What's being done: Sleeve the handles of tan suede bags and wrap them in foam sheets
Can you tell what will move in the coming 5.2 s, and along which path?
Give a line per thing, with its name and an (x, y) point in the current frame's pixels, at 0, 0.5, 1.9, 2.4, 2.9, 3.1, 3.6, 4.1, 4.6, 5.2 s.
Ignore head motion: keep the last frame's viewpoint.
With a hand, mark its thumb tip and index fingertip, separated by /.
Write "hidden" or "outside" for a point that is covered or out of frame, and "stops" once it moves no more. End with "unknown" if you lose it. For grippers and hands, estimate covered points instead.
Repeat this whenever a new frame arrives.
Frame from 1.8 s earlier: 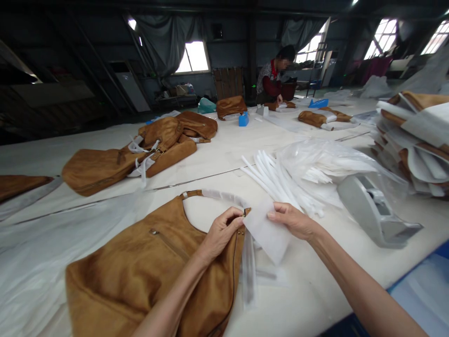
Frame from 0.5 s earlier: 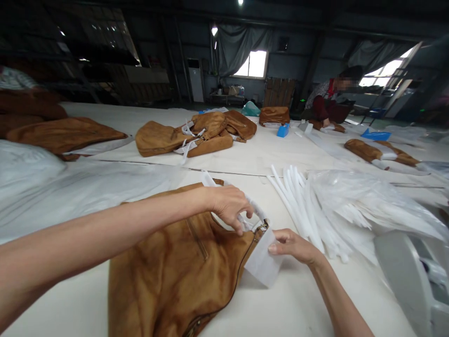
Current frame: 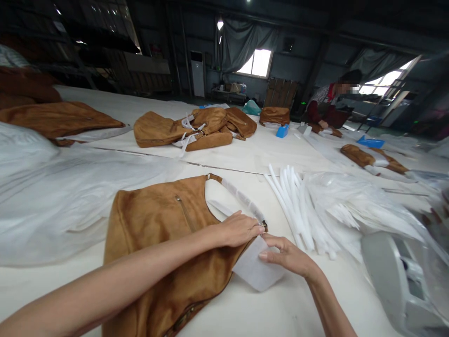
tan suede bag: (168, 248) (161, 250) (159, 237) (157, 245) (151, 255) (152, 253) (151, 252) (154, 255) (155, 245) (163, 234)
small white foam sheet: (258, 264) (277, 334) (246, 241) (247, 242) (246, 237) (248, 233) (250, 236) (249, 237) (249, 243) (245, 241)
left hand: (264, 229)/(257, 239) (252, 241)/(252, 246) (244, 240)/(241, 232) (243, 237)/(245, 238) (247, 241)/(247, 244) (250, 244)/(249, 248) (251, 251)/(252, 248) (249, 248)/(249, 251) (243, 250)/(249, 250) (244, 235)/(249, 244)
right hand: (262, 257)/(257, 259) (290, 324)/(282, 329) (251, 240)/(251, 237) (254, 244)/(252, 238) (257, 245)/(254, 246) (249, 242)/(253, 244) (251, 240)/(258, 240) (253, 245)/(252, 234) (261, 238)/(252, 246) (255, 235)/(252, 247)

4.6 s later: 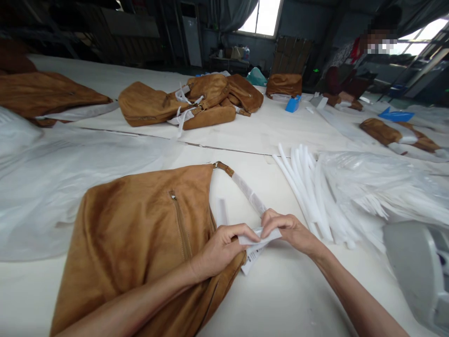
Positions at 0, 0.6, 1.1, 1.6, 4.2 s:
tan suede bag: (147, 243) (155, 232) (155, 221) (156, 229) (205, 196)
small white foam sheet: (258, 237) (255, 236) (253, 227) (253, 224) (258, 225)
left hand: (251, 245)/(258, 244) (253, 229)/(257, 236) (254, 229)/(255, 242) (256, 229)/(256, 239) (266, 233)/(253, 241)
right hand: (274, 234)/(262, 240) (266, 230)/(263, 243) (266, 228)/(272, 228) (249, 234)/(257, 237) outside

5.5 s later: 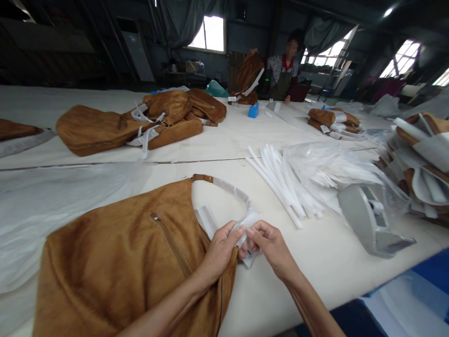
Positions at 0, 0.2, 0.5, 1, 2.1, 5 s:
tan suede bag: (137, 267) (136, 259) (142, 244) (147, 233) (137, 260) hidden
small white foam sheet: (244, 228) (243, 227) (238, 223) (236, 225) (245, 229) (280, 231)
left hand: (246, 227)/(246, 240) (244, 227)/(243, 240) (240, 223)/(241, 238) (238, 222)/(245, 226) (250, 234)/(246, 215) unknown
right hand: (249, 230)/(254, 242) (250, 234)/(253, 239) (247, 229)/(251, 230) (242, 224)/(247, 226) (249, 224)/(245, 238) (343, 185)/(336, 184)

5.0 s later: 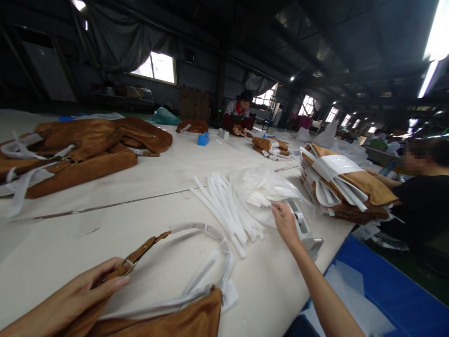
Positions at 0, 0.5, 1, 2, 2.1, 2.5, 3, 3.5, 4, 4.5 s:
small white foam sheet: hidden hidden (263, 218) (144, 284) (148, 290) (110, 269) (116, 274) (115, 270) (118, 268) (114, 268)
right hand: (274, 207)/(272, 206) (268, 191)/(269, 188) (271, 219)/(274, 214) (137, 286)/(146, 271) (139, 290)/(145, 278) (119, 266)/(130, 265) (132, 273)/(140, 266) (148, 277)/(143, 271) (133, 270)/(141, 266) (120, 269)/(145, 260)

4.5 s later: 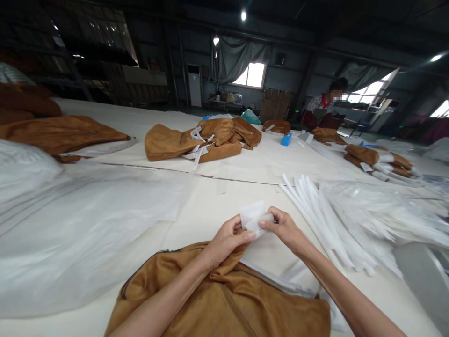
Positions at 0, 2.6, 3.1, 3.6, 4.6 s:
tan suede bag: (217, 301) hidden hidden hidden (235, 291)
small white foam sheet: (255, 219) hidden hidden hidden (270, 232)
right hand: (260, 222)/(269, 224) outside outside outside (274, 234)/(276, 249)

